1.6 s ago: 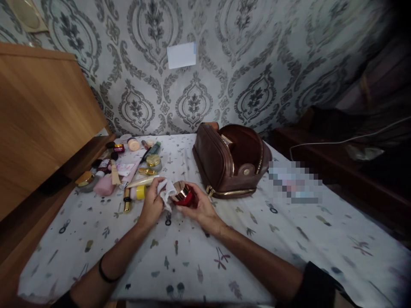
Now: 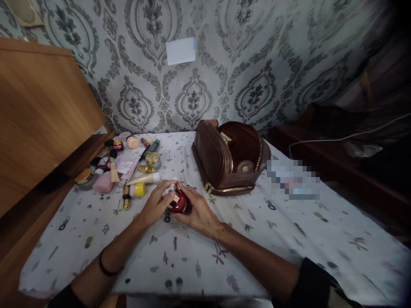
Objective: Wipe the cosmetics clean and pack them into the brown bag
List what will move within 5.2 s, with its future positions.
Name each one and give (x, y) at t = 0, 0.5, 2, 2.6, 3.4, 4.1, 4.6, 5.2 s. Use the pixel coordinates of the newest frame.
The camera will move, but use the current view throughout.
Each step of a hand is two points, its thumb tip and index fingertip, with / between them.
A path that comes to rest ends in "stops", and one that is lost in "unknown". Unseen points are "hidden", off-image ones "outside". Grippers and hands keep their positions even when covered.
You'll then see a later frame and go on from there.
red cosmetic jar with gold lid: (179, 201) (181, 200) (180, 193) (192, 194) (192, 188) stops
white wipe: (169, 192) (170, 192) (168, 192) (183, 207) (179, 202) (181, 203) (173, 195) (179, 195)
left hand: (175, 190)/(180, 184) (177, 193)/(182, 184) (172, 191)/(177, 181) (181, 207)/(194, 201) (178, 203)/(192, 195) (181, 202)/(190, 198) (179, 192)/(180, 192) (179, 200)/(187, 187)
right hand: (172, 215)/(174, 181) (171, 211)/(178, 179) (191, 182)/(185, 189) (192, 179)/(182, 187) (197, 176)/(187, 182) (199, 174)/(189, 184) (202, 173)/(191, 179) (197, 175)/(191, 179)

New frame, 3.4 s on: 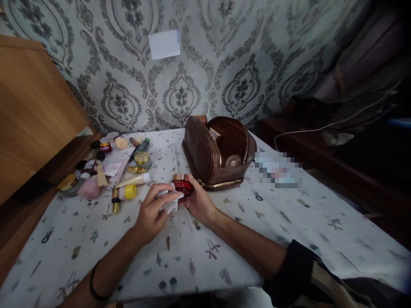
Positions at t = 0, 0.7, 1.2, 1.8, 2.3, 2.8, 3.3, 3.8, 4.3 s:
white wipe: (169, 201) (171, 202) (163, 195) (168, 194) (163, 191) stops
left hand: (168, 202)/(181, 194) (171, 201)/(180, 197) (169, 191)/(170, 191) (169, 199)/(176, 185) (162, 191)/(162, 186) (160, 192)/(165, 185) (162, 190)/(168, 184) stops

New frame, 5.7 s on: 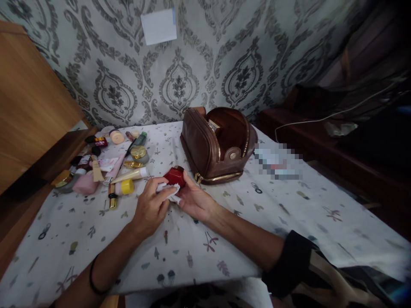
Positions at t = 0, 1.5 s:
red cosmetic jar with gold lid: (175, 177) (175, 195)
left hand: (164, 194)/(179, 189) (170, 194)/(170, 187)
right hand: (181, 169)/(171, 173) (161, 208)/(170, 172)

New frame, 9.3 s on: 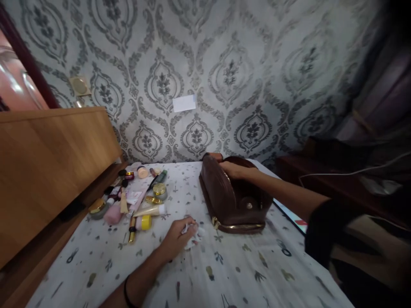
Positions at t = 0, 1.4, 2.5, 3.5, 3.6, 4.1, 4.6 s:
white wipe: (192, 235) (160, 183) (200, 241) (187, 221) (187, 219) (182, 219) (180, 220)
frosted jar with gold lid: (160, 191) (166, 189) (202, 248) (193, 238) (194, 236) (196, 228) (195, 228)
left hand: (199, 223)/(197, 235) (167, 184)/(162, 177) (194, 245)/(209, 237) (185, 218)/(191, 215) (183, 216)/(189, 214) (195, 231)/(179, 204) (194, 226)/(184, 212)
right hand: (219, 173)/(220, 175) (221, 182)/(217, 183) (183, 257)/(186, 230) (182, 258)/(187, 227) (183, 255)/(188, 226) (206, 225)/(190, 218) (207, 224)/(196, 225)

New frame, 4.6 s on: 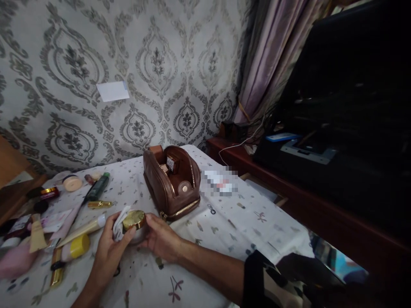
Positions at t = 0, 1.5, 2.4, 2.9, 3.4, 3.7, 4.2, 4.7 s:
white wipe: (120, 223) (124, 220) (126, 221) (127, 221) (128, 223) (129, 219) (130, 222) (129, 230)
frosted jar with gold lid: (135, 225) (138, 220) (138, 222) (140, 219) (141, 221) (141, 219) (141, 219) (143, 224)
left hand: (135, 223)/(126, 213) (137, 228)/(125, 212) (141, 233)/(128, 208) (135, 229)/(128, 206) (136, 233)/(129, 205) (122, 223)/(128, 205) (128, 226)/(126, 224) (128, 226)/(132, 214)
right hand: (147, 215)/(139, 220) (147, 211)/(141, 216) (143, 217)/(139, 215) (147, 210)/(144, 212) (147, 210)/(136, 214) (148, 207)/(138, 210) (147, 210)/(141, 212) (133, 235)/(140, 215)

